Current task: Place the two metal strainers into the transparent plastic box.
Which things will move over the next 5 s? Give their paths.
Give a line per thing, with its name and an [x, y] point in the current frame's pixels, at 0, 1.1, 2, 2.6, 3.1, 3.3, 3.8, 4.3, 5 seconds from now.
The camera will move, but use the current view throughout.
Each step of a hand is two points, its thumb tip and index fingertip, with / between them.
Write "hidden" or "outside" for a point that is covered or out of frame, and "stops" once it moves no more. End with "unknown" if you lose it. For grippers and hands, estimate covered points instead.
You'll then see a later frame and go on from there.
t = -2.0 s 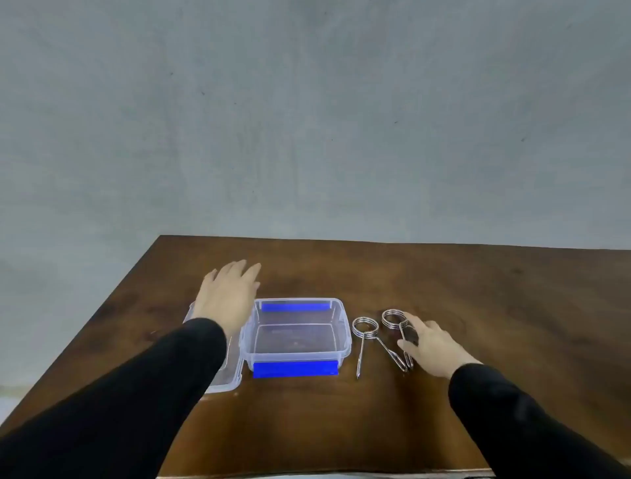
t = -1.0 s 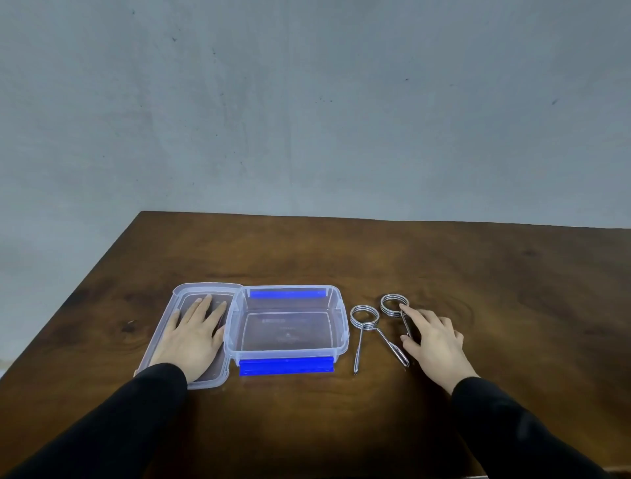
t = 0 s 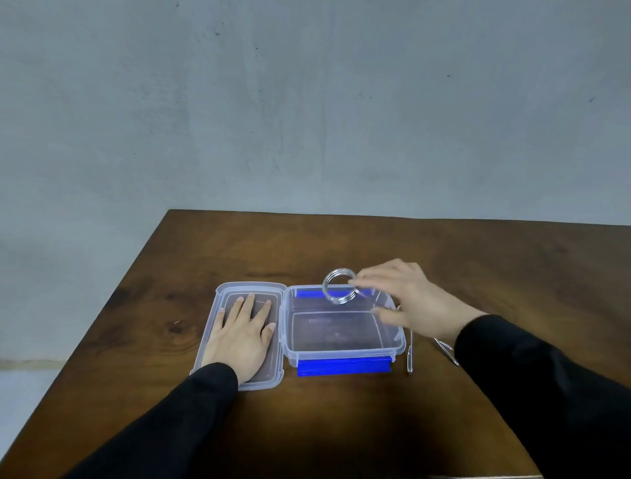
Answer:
metal coil strainer with wire handles: [357, 290] [318, 331] stops
metal coil strainer with wire handles: [418, 338] [418, 338] [418, 338] [416, 324] [422, 305] [397, 273] [320, 321] stops
right hand: [371, 308]/[352, 280] [333, 339]/[305, 319] [402, 287]/[403, 271] [416, 336]/[417, 311] [421, 313]/[420, 295] [398, 284]/[390, 265] [323, 326]/[307, 301] [323, 334]/[307, 304] [366, 284]/[365, 268]

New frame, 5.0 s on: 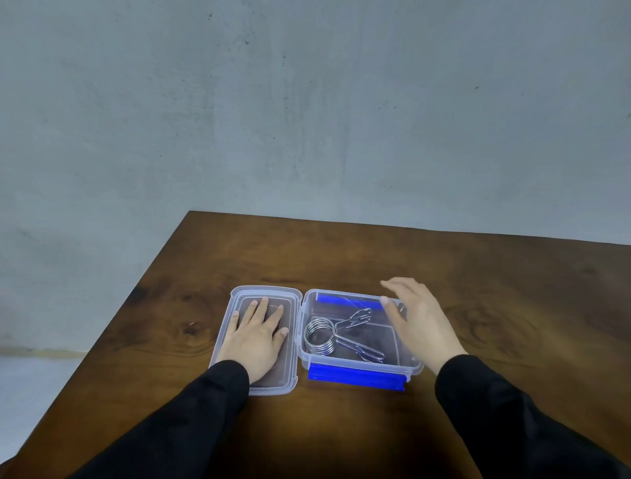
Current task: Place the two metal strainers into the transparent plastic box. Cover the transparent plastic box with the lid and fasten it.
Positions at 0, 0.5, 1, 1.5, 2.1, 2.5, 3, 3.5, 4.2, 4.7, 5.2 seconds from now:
clear plastic lid with label: [257, 338] [259, 334] [250, 289] [355, 270] [360, 324] stops
left hand: [283, 324]/[280, 303] [270, 393]/[254, 391] [254, 316]/[254, 314] [290, 240]/[302, 249] [313, 307]/[310, 325] [319, 301]/[312, 299] [323, 294]/[323, 288] [327, 301]/[322, 287] [331, 369]/[327, 342] [331, 364]/[329, 344] [330, 363]/[327, 347]
right hand: [384, 297]/[384, 280] [404, 314]/[401, 309] [405, 311]/[402, 304] [407, 277]/[397, 266] [412, 321]/[418, 345] [391, 303]/[398, 299] [386, 296]/[386, 296] [398, 314]/[395, 303] [408, 372]/[395, 348] stops

